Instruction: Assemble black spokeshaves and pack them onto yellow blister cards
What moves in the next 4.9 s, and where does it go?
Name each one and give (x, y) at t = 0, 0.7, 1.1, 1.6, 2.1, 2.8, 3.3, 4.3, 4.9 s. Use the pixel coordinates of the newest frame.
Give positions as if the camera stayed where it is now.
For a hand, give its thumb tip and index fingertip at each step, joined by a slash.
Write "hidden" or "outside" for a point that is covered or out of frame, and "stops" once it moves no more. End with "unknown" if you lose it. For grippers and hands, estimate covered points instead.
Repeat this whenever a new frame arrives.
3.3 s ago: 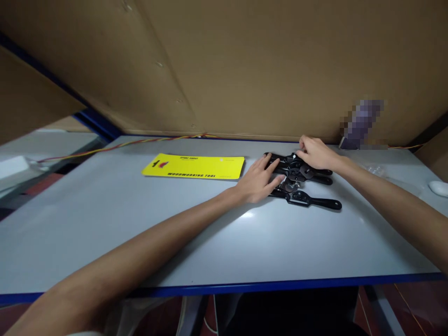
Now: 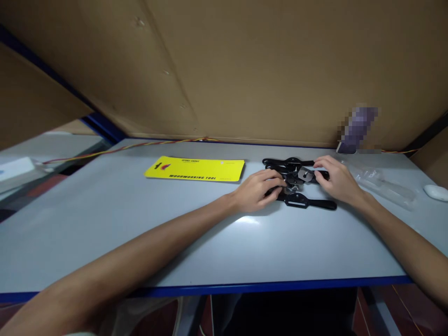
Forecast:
black spokeshave body: (297, 201) (297, 201) (297, 201) (299, 201) (300, 210) stops
left hand: (279, 189)/(286, 188) (282, 197)/(284, 196) (281, 198)/(285, 195) (285, 207)/(295, 202) (287, 207)/(292, 206) (297, 200)/(288, 198) (293, 184)/(287, 197) (278, 187)/(267, 195) (291, 198)/(290, 199)
right hand: (316, 171)/(313, 171) (307, 181)/(300, 176) (319, 169)/(312, 167) (308, 189)/(301, 192) (307, 184)/(306, 190) (297, 189)/(296, 190) (300, 188)/(305, 190) (300, 201)/(299, 203) (293, 200)/(297, 203)

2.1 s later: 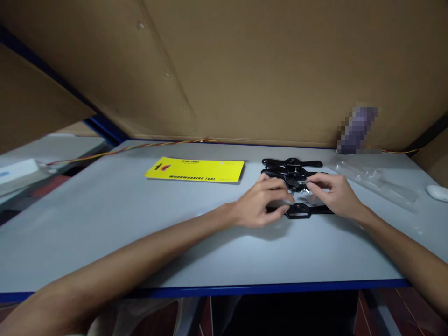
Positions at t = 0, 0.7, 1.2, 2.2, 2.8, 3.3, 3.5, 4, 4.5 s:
slotted steel blade: (301, 184) (296, 188) (296, 185) (292, 196) (295, 199) (299, 204) stops
black cap iron: hidden hidden hidden hidden hidden (283, 201) (283, 201) (284, 194) (293, 185)
left hand: (286, 207)/(291, 206) (296, 200)/(288, 198) (292, 185)/(287, 197) (278, 188)/(266, 195) (290, 198)/(289, 200) (278, 199)/(289, 198) (276, 203)/(288, 195) (281, 195)/(283, 195) (296, 191)/(295, 184)
right hand: (307, 185)/(305, 190) (296, 189)/(296, 190) (299, 188)/(305, 191) (300, 201)/(299, 203) (293, 201)/(296, 204) (312, 184)/(318, 192) (316, 177)/(322, 185) (315, 182)/(324, 190) (310, 181)/(321, 193)

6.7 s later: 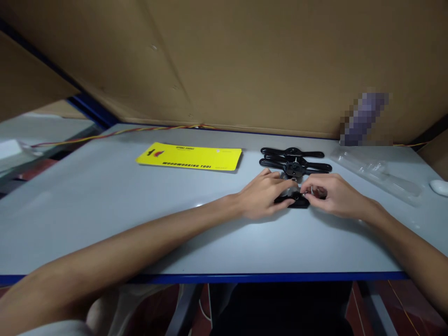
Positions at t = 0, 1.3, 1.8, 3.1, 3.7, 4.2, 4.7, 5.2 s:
small silver thumb screw: (308, 190) hidden (298, 194) (296, 196) (297, 196) (299, 197) (299, 194) (303, 195)
left hand: (294, 201)/(292, 192) (296, 208)/(294, 190) (296, 207)/(296, 188) (294, 207)/(286, 196) (294, 207)/(286, 195) (294, 206)/(284, 197) (294, 205)/(290, 185) (294, 205)/(291, 186)
right hand: (306, 196)/(303, 197) (300, 196)/(304, 200) (302, 201)/(306, 205) (305, 206)/(302, 210) (312, 204)/(299, 205) (313, 198)/(298, 197) (314, 195)/(306, 196) (311, 197)/(308, 200)

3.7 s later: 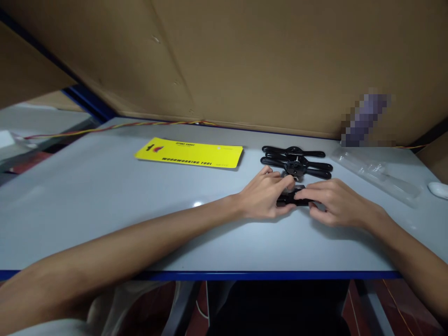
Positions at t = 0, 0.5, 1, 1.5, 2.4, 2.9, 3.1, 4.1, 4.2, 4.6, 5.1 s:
left hand: (294, 206)/(287, 194) (295, 206)/(285, 197) (294, 204)/(291, 185) (294, 204)/(292, 185) (295, 204)/(292, 186) (294, 204)/(292, 186) (294, 204)/(293, 185) (296, 205)/(286, 196) stops
right hand: (313, 203)/(299, 205) (314, 198)/(298, 196) (315, 195)/(307, 195) (312, 197)/(308, 200) (308, 198)/(300, 197) (311, 199)/(298, 197) (312, 197)/(307, 200) (309, 194)/(300, 195) (307, 195)/(304, 197) (305, 197)/(292, 196) (300, 195)/(304, 204)

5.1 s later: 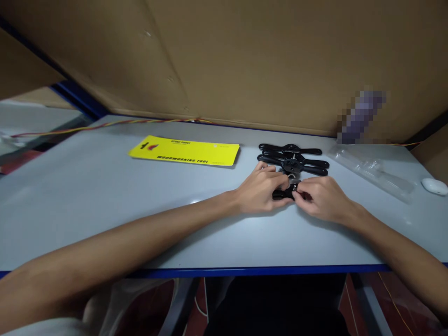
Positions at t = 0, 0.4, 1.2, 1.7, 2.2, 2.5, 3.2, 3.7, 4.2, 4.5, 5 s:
black spokeshave body: (294, 195) (294, 196) (294, 194) (291, 200) (289, 205) stops
black spokeshave body: (293, 166) (293, 166) (293, 166) (293, 166) (291, 166) (294, 168) (297, 174) stops
slotted steel blade: hidden hidden (294, 184) (293, 190) (290, 194) stops
slotted steel blade: hidden hidden hidden hidden hidden (298, 163) (307, 169) (313, 163) (314, 163) (310, 164) (300, 169)
black cap iron: (293, 191) (294, 192) (294, 191) (291, 197) (289, 202) stops
black cap iron: hidden hidden (266, 177) (265, 185) (269, 181) (269, 177) (260, 162) hidden hidden hidden hidden
small silver thumb screw: (295, 188) (294, 190) (294, 189) (292, 195) (290, 200) stops
left hand: (291, 199)/(280, 194) (292, 201)/(280, 193) (278, 163)/(267, 168) (259, 183)/(261, 177) (266, 183)/(264, 179) (270, 183)/(270, 183) (271, 165)/(266, 164) (268, 165)/(274, 165) (275, 182)/(290, 175) (276, 180)/(284, 174) (277, 180)/(284, 178)
right hand: (297, 192)/(300, 200) (299, 191)/(297, 191) (311, 178)/(310, 180) (303, 206)/(306, 205) (300, 174)/(296, 169) (305, 164)/(304, 171) (306, 174)/(307, 167) (316, 164)/(319, 167) (312, 162)/(314, 164) (309, 167)/(311, 163) (306, 169)/(304, 160)

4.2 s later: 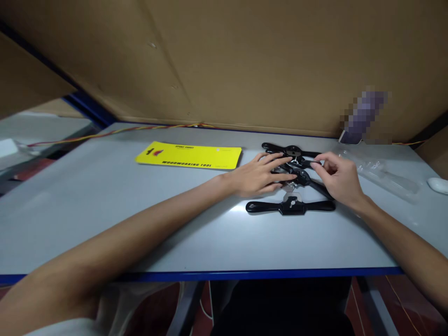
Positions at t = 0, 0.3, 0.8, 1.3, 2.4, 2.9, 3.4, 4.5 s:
slotted steel blade: (316, 164) (311, 165) (302, 171) (302, 170) (302, 168) (303, 169) (301, 168) (305, 172)
black cap iron: hidden hidden hidden (265, 170) (292, 151) (288, 146) (295, 152) (295, 167)
left hand: (278, 184)/(292, 177) (278, 182)/(286, 176) (280, 182)/(287, 180) (276, 168)/(283, 167) (296, 151)/(293, 143) (289, 146)/(286, 135) (295, 150)/(293, 142) (301, 170)/(299, 166)
right hand: (314, 164)/(316, 166) (311, 169)/(313, 165) (308, 171)/(306, 162) (305, 176)/(300, 165) (311, 163)/(300, 162) (306, 165)/(300, 159) (303, 170)/(298, 169) (316, 160)/(318, 159)

